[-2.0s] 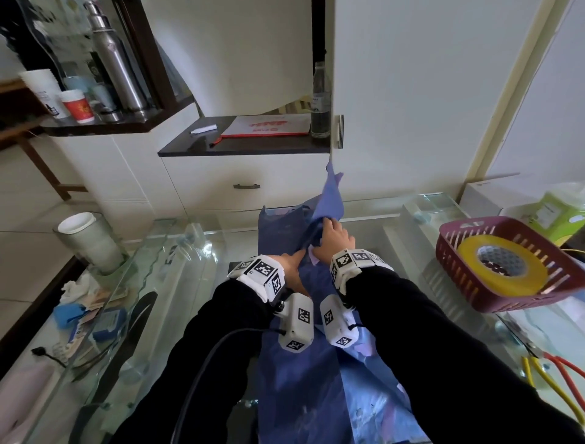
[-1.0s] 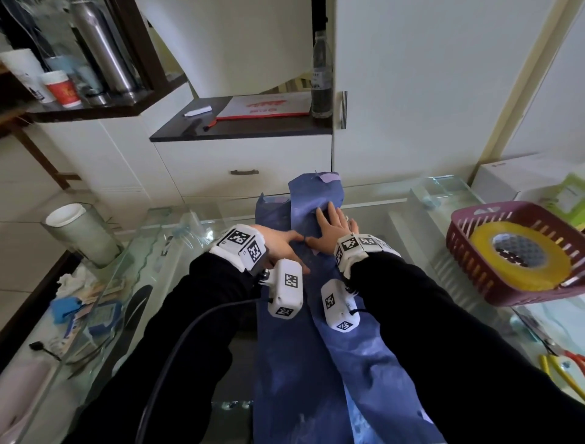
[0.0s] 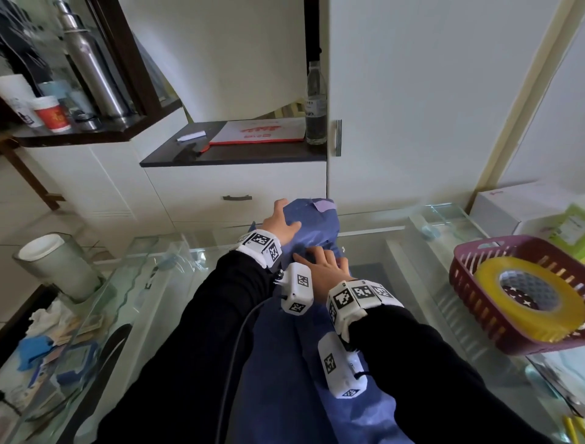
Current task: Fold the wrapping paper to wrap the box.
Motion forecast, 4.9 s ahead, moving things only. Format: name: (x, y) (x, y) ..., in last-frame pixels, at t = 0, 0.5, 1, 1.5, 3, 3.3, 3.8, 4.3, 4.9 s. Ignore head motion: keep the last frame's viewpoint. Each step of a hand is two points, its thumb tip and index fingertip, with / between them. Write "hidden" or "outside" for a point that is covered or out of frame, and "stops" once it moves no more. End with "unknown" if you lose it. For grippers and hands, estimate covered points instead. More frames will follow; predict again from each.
blue wrapping paper: (302, 325) (299, 363) (300, 346) (306, 332) (367, 280) (383, 276) (408, 286) (417, 276) (380, 276)
left hand: (296, 222)/(285, 202) (274, 246)/(278, 233) (277, 228)/(263, 207) (284, 261)/(272, 240) (356, 271)/(359, 255) (375, 266)/(376, 255) (400, 278)/(398, 267) (408, 252)/(410, 257) (371, 255)/(368, 250)
right hand: (294, 280)/(292, 248) (277, 331)/(285, 274) (281, 310)/(292, 254) (287, 284)/(297, 250) (372, 271)/(363, 255) (394, 268)/(381, 243) (425, 280)/(421, 267) (440, 269)/(433, 254) (415, 264)/(390, 259)

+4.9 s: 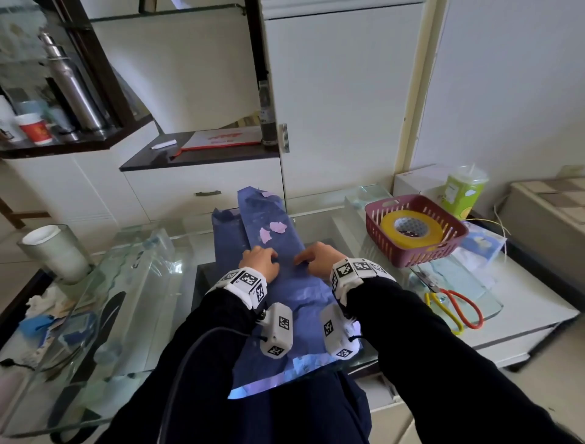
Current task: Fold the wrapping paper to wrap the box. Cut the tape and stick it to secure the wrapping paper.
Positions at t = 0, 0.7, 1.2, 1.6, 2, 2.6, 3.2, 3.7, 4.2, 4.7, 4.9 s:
blue wrapping paper: (286, 282) (180, 263) (77, 314) (39, 346) (35, 357) (116, 355) (335, 357) (325, 353) (142, 335) stops
yellow tape roll: (411, 229) (411, 229) (411, 229) (281, 220) (280, 230) (338, 240) (423, 289) (350, 309) (220, 357) outside outside
red and yellow scissors: (443, 299) (443, 299) (443, 299) (443, 299) (443, 299) (443, 299) (443, 299) (443, 299) (443, 299) (443, 299) (370, 288)
left hand: (274, 263)/(274, 257) (241, 250)/(222, 232) (154, 266)/(144, 253) (133, 298)/(110, 278) (135, 304)/(113, 282) (200, 304)/(190, 289) (324, 322)/(327, 307) (317, 319)/(316, 301) (223, 310)/(240, 319) (159, 280)/(179, 275) (151, 287)/(168, 282)
right hand: (315, 265)/(294, 263) (320, 226)/(311, 214) (284, 226)/(289, 212) (257, 244)/(269, 232) (274, 247)/(273, 235) (341, 249)/(338, 227) (416, 289)/(407, 266) (349, 285)/(338, 263) (282, 285)/(271, 257) (213, 275)/(206, 249) (217, 272)/(209, 255)

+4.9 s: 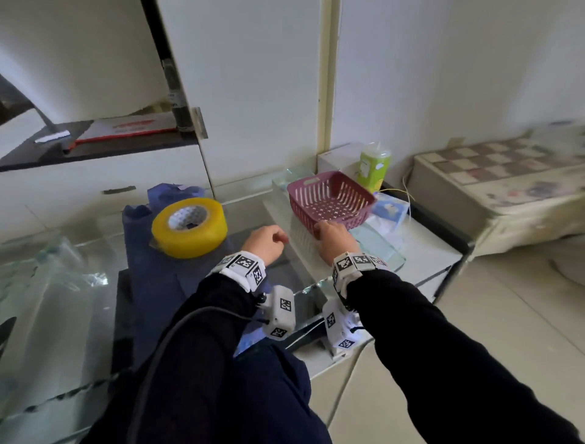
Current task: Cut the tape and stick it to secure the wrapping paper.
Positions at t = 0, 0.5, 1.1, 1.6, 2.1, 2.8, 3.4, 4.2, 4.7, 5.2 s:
yellow tape roll: (189, 227) (189, 227) (189, 227) (189, 227) (309, 198) (308, 207) (309, 206) (306, 210) (315, 209) (306, 218)
red and yellow scissors: (384, 276) (321, 245) (307, 243) (301, 196) (299, 203) (297, 211) (299, 208) (295, 209) (302, 206) (294, 215)
left hand: (275, 242)/(286, 242) (289, 256)/(297, 255) (304, 252)/(306, 259) (301, 218)/(304, 220) (288, 233)/(292, 226) (293, 234)/(291, 236) (289, 229)/(279, 237) (277, 243)/(276, 233) (279, 234)/(277, 231) (270, 243)/(267, 245)
right hand: (326, 240)/(318, 227) (335, 253)/(341, 244) (314, 257)/(321, 248) (308, 213)/(313, 203) (315, 218)/(315, 203) (304, 220)/(318, 211) (310, 218)/(318, 208) (305, 220)/(314, 210) (310, 219)/(320, 206) (303, 227)/(313, 212)

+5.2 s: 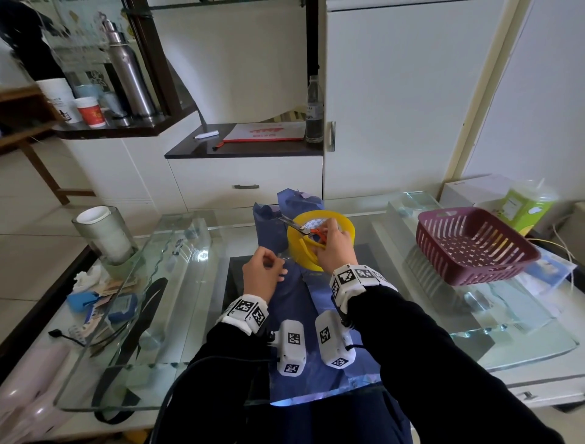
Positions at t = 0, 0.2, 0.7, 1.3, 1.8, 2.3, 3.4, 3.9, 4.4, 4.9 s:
yellow tape roll: (321, 238) (317, 240) (317, 244) (297, 238) (298, 241) (306, 244) stops
red and yellow scissors: (307, 233) (302, 234) (303, 237) (284, 232) (288, 234) (301, 226) (291, 234) (289, 235) (293, 221) (275, 232)
left hand: (278, 257)/(276, 260) (273, 255)/(269, 260) (284, 259)/(277, 255) (254, 253)/(256, 256) (255, 255)/(256, 255) (268, 255)/(264, 254) (272, 254)/(274, 253) (270, 256)/(272, 255) (264, 258)/(264, 257) (270, 264)/(270, 258)
right hand: (313, 241)/(325, 226) (309, 242)/(320, 228) (310, 244)/(320, 230) (293, 239)/(303, 226) (294, 241)/(305, 230) (303, 230)/(312, 212) (283, 209)/(282, 203) (279, 208)/(281, 202) (303, 218)/(305, 204) (273, 236)/(286, 236)

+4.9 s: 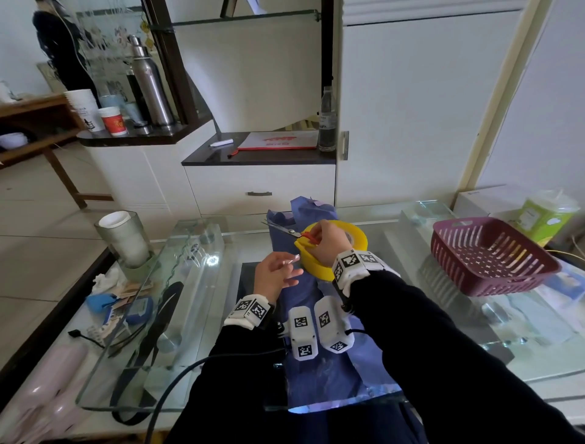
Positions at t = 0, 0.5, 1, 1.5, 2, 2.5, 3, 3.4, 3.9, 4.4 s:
yellow tape roll: (333, 249) (347, 245) (357, 242) (360, 240) (375, 235) (402, 238) (402, 237) (394, 237) (383, 234) (393, 241)
red and yellow scissors: (298, 235) (296, 249) (302, 246) (305, 243) (317, 236) (342, 239) (349, 219) (344, 218) (358, 198) (384, 195)
piece of clear tape: (292, 260) (295, 260) (302, 259) (303, 256) (311, 249) (339, 252) (350, 257) (355, 257) (343, 251) (327, 244)
left hand: (292, 268)/(292, 262) (304, 264)/(302, 256) (309, 262)/(309, 257) (310, 261)/(309, 256) (310, 252)/(309, 249) (333, 249)/(336, 249) (357, 266)/(348, 252) (369, 264)/(367, 266) (351, 254)/(348, 262) (328, 246)/(325, 256)
right hand: (296, 239)/(310, 240) (299, 254)/(306, 238) (304, 249)/(311, 234) (308, 244)/(314, 230) (322, 238)/(327, 224) (348, 238)/(353, 224) (359, 223)/(361, 211) (355, 225)/(354, 208) (362, 209)/(368, 197) (380, 208)/(392, 198)

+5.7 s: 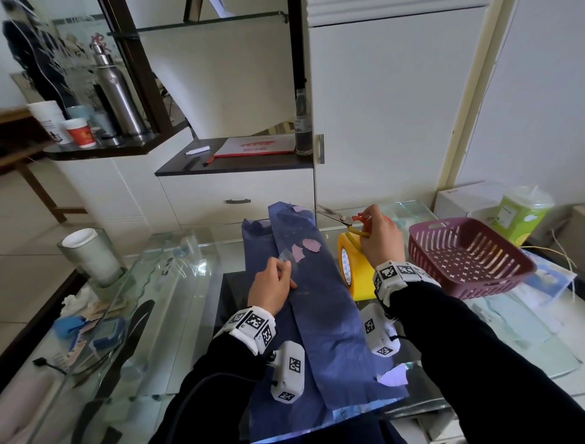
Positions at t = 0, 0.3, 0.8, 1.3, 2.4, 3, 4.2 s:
red and yellow scissors: (350, 222) (351, 223) (353, 228) (354, 228) (382, 243) (371, 259) (361, 288)
piece of clear tape: (285, 256) (286, 257) (288, 257) (285, 260) (284, 264) (274, 264) (263, 253)
left hand: (286, 260)/(286, 270) (288, 260)/(286, 271) (289, 259)/(289, 269) (286, 262)/(283, 270) (284, 267)/(282, 276) (273, 267)/(272, 276) (264, 255)/(262, 263)
right hand: (372, 234)/(365, 217) (373, 234)/(366, 220) (371, 237)/(368, 226) (366, 242)/(367, 227) (373, 251)/(380, 255) (368, 261)/(371, 274) (375, 250)/(374, 247)

